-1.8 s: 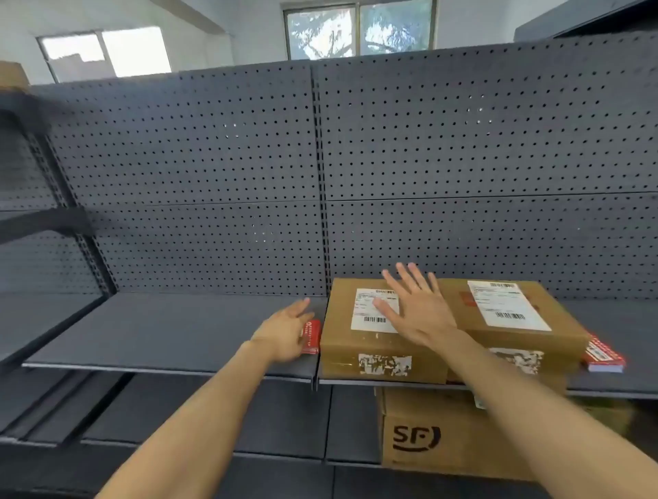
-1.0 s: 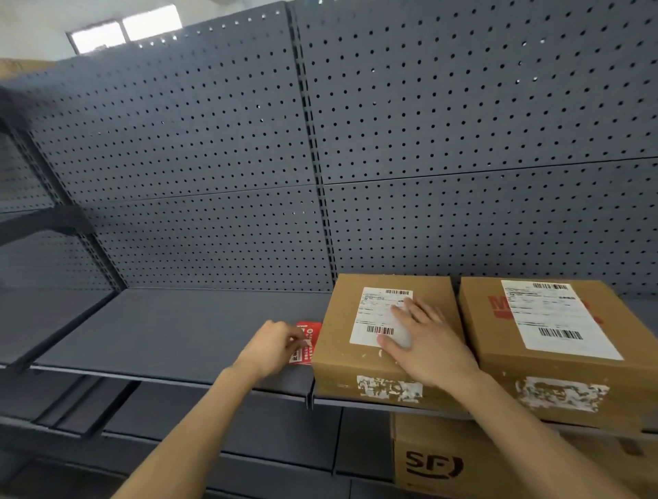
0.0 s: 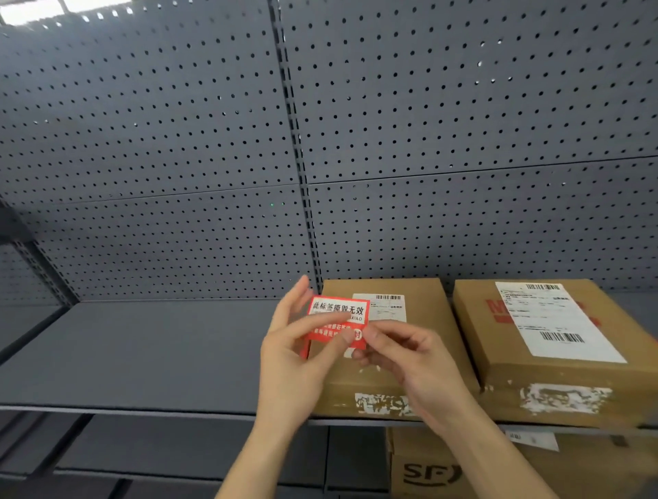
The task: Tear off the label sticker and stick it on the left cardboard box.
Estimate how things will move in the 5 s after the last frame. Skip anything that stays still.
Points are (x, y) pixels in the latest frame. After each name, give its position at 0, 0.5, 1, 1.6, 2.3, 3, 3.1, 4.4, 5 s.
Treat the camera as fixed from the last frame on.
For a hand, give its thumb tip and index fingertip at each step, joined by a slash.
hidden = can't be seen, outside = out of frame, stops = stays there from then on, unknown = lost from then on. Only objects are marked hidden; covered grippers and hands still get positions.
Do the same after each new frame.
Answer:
red and white label sticker: (337, 320) (361, 333) (361, 334) (350, 338) (244, 316) (258, 327) (278, 337) (388, 412) (382, 402)
white sticker backing paper: hidden hidden hidden hidden (300, 291) (269, 333) (265, 339) stops
left hand: (351, 334)/(349, 315) (356, 350)/(361, 321) (359, 352)/(364, 334) (338, 352)/(350, 347) (222, 340)/(226, 339) (269, 361)/(271, 346) (293, 372)/(297, 345) (365, 407)/(360, 402) (364, 403)/(338, 389)
right hand: (369, 333)/(357, 326) (369, 342)/(357, 335) (365, 337)/(354, 338) (346, 352)/(340, 347) (328, 285)/(323, 286) (259, 359)/(260, 352) (283, 369)/(287, 354) (415, 417)/(419, 419) (407, 409)/(413, 407)

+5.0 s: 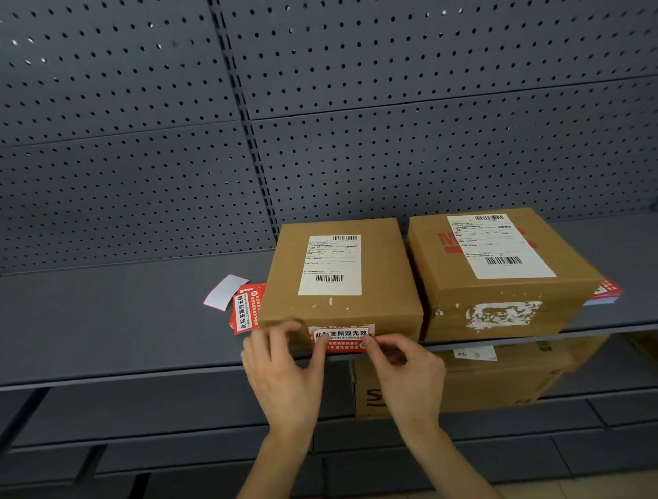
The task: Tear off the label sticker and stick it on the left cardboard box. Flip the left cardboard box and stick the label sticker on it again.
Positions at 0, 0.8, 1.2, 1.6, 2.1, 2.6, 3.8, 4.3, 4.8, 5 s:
flat cardboard box with shipping label: (341, 280) (342, 276) (346, 273) (349, 285) (346, 294) (344, 276) stops
red and white label sticker: (342, 339) (343, 331) (348, 311) hidden hidden hidden hidden hidden hidden hidden
red and white label sticker: (248, 308) (248, 308) (248, 308) (248, 308) (248, 308) (248, 306) (296, 245) (316, 256) (308, 254) (311, 252)
left hand: (325, 341)/(299, 331) (304, 344)/(266, 299) (287, 346)/(246, 309) (261, 250)/(252, 205) (248, 273)/(257, 257) (259, 334)/(259, 314) (301, 265)/(303, 250) (302, 272)/(309, 255) (303, 273)/(308, 254) (303, 266)/(311, 261)
right hand: (365, 341)/(371, 339) (384, 345)/(410, 339) (412, 338)/(425, 312) (415, 230)/(437, 203) (363, 235)/(377, 220) (324, 298)/(329, 270) (310, 272)/(299, 266) (315, 269)/(305, 271) (320, 260)/(312, 262) (314, 266)/(308, 264)

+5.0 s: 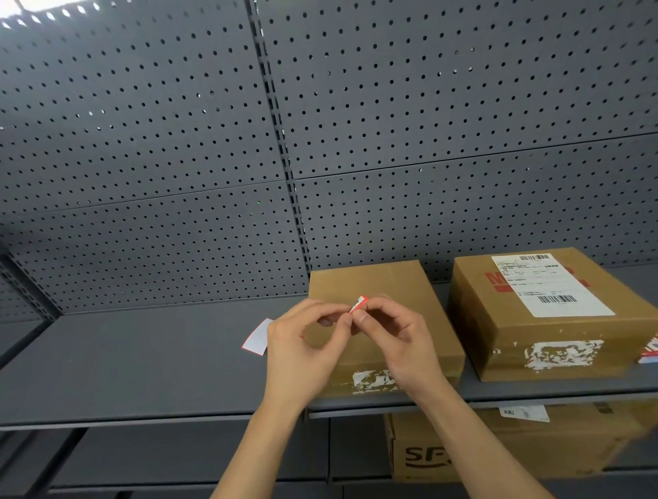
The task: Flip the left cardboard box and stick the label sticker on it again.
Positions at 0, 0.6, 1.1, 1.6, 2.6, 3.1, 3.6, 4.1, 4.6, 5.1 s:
red and white label sticker: (358, 306) (339, 313) (326, 306) (301, 304) (199, 332) (296, 311) (388, 361) (396, 404) (381, 386) (379, 384)
white sticker backing paper: hidden hidden hidden (326, 306) (253, 334) stops
left hand: (345, 317)/(353, 311) (329, 324)/(337, 328) (326, 326)/(329, 326) (293, 314)/(301, 319) (193, 341)/(179, 326) (299, 312)/(282, 296) (351, 357)/(356, 360) (368, 403)/(366, 407) (358, 384)/(352, 387) (359, 383)/(349, 383)
right hand: (356, 316)/(349, 314) (339, 323)/(337, 324) (331, 326)/(328, 325) (339, 309)/(340, 317) (270, 312)/(266, 313) (307, 329)/(311, 332) (396, 374)/(391, 369) (412, 406)/(416, 401) (402, 386)/(407, 386) (401, 387)/(405, 384)

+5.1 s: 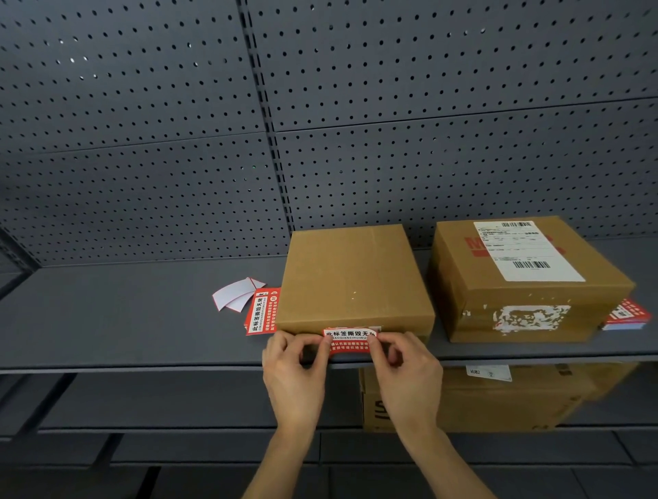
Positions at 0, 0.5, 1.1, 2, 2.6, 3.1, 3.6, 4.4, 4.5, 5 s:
flat cardboard box with shipping label: (354, 284) (354, 284) (354, 284) (354, 284) (354, 284) (354, 284) (357, 277) (357, 271) (354, 278) (353, 293)
red and white label sticker: (350, 341) (349, 335) (352, 331) (360, 327) (360, 327) (360, 327) (351, 326) hidden hidden hidden
left hand: (331, 340)/(322, 340) (331, 335)/(312, 301) (329, 342)/(316, 304) (356, 341)/(353, 300) (393, 330)/(359, 301) (465, 324)/(421, 303) (301, 343)/(273, 322) (293, 252)/(286, 221) (303, 266)/(292, 230) (310, 254)/(306, 237)
right hand: (372, 345)/(376, 342) (370, 342)/(374, 339) (376, 335)/(396, 346) (448, 348)/(449, 366) (544, 359)/(558, 386) (636, 292)/outside (415, 352)/(430, 302) (406, 233)/(425, 197) (392, 246)/(404, 222) (380, 243)/(389, 234)

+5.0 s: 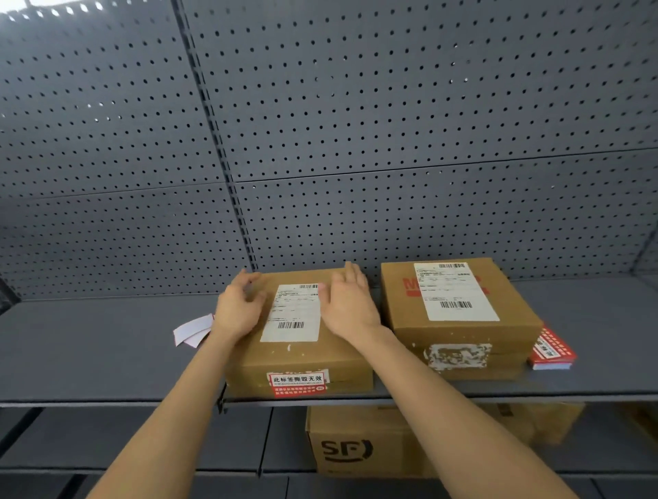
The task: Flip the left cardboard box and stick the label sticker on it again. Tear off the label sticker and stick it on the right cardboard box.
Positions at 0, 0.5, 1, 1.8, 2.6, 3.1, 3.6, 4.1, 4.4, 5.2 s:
cardboard box with red lettering: (455, 315) (455, 316) (439, 309) stops
red and white label sticker: (551, 346) (551, 346) (551, 346) (542, 254) (465, 297) (495, 297) (508, 290) (517, 288) (517, 292) (516, 296)
left hand: (264, 291)/(263, 275) (389, 324)/(382, 317) (389, 340)/(395, 317) (463, 309)/(452, 292) (482, 298)/(478, 291) (479, 318)/(492, 298) (495, 323)/(500, 297) (490, 327)/(509, 298) (508, 327)/(520, 306) (521, 330)/(532, 312)
right hand: (324, 282)/(338, 273) (545, 309)/(533, 305) (554, 338)/(586, 344) (564, 287)/(555, 286) (497, 304)/(482, 307) (509, 298)/(481, 303) (498, 308)/(494, 310) (502, 315)/(499, 313) (520, 314)/(506, 318) (543, 309)/(518, 322)

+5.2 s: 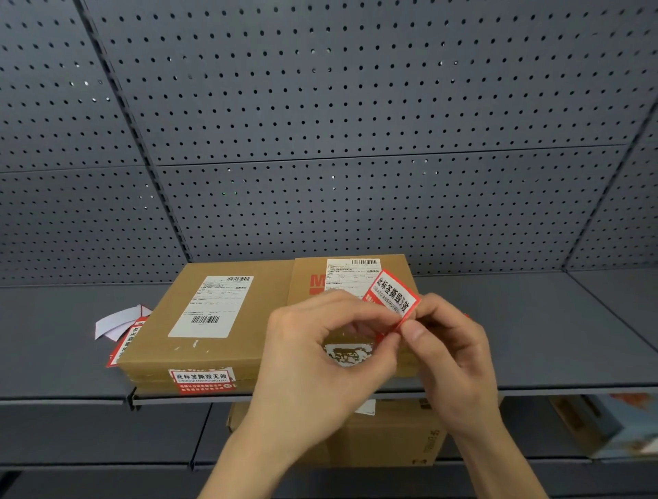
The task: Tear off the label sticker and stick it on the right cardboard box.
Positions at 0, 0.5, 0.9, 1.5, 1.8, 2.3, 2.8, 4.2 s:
red and white label sticker: (392, 299) (398, 297) (395, 306) (391, 308) (390, 307) (391, 303) (383, 315) (367, 350)
left hand: (389, 335)/(396, 317) (392, 330)/(396, 316) (384, 333)/(394, 329) (393, 334)/(401, 333) (395, 334)/(402, 337) (391, 330)/(399, 333) (386, 335)/(397, 344) (397, 334)/(395, 312)
right hand: (405, 314)/(394, 326) (415, 312)/(397, 314) (404, 325)/(394, 332) (414, 318)/(399, 324) (415, 319)/(397, 327) (412, 320)/(394, 326) (400, 339)/(394, 349) (407, 328)/(398, 339)

